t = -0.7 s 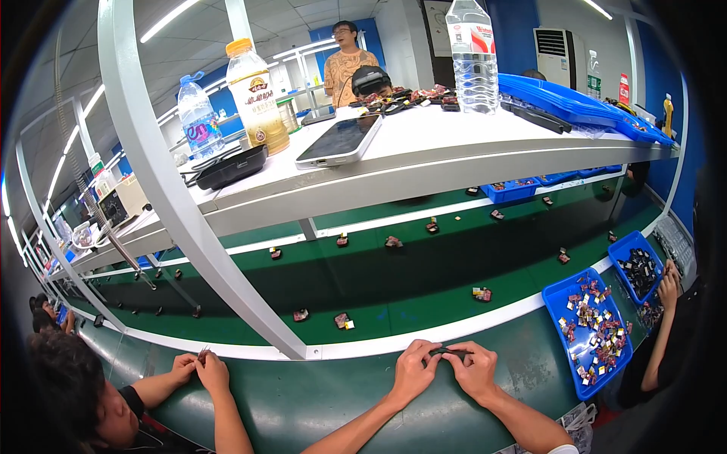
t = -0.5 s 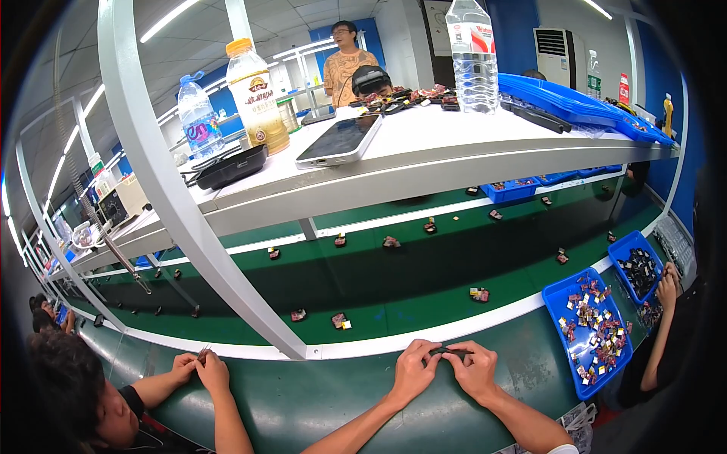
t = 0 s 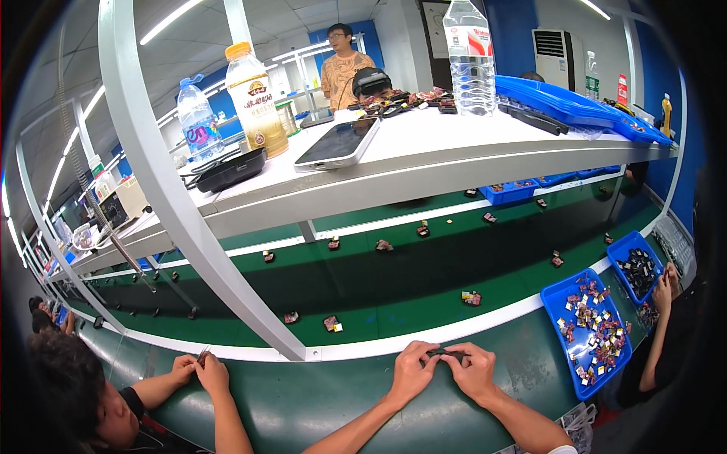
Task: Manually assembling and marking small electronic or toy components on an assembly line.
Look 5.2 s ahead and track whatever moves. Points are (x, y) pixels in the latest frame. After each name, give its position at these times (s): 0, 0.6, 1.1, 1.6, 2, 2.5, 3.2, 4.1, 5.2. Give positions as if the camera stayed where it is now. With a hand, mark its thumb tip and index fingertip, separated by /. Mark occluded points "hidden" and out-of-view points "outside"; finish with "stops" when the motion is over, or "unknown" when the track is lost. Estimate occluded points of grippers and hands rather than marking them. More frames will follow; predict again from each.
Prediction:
black tweezers: (446, 352) (446, 354) (447, 354) (448, 354) (451, 355) (471, 342) (475, 336) (479, 336) (464, 348)
small black electronic module with yellow battery: (471, 299) (471, 299) (471, 299) (471, 299) (471, 299) (471, 299) (447, 311) (452, 334) (437, 348)
left hand: (437, 355)/(439, 344) (436, 356)/(437, 345) (437, 357)/(439, 345) (437, 356)/(438, 345) (439, 357)/(441, 346) (434, 353)/(436, 339) (415, 305)/(417, 304) (417, 320)/(413, 325) (435, 349)/(434, 346)
right hand: (446, 355)/(452, 349) (445, 357)/(451, 351) (445, 357)/(451, 351) (446, 356)/(452, 351) (447, 357)/(454, 352) (461, 346)/(468, 341) (466, 338)/(471, 334) (468, 340)/(473, 335) (454, 352)/(458, 349)

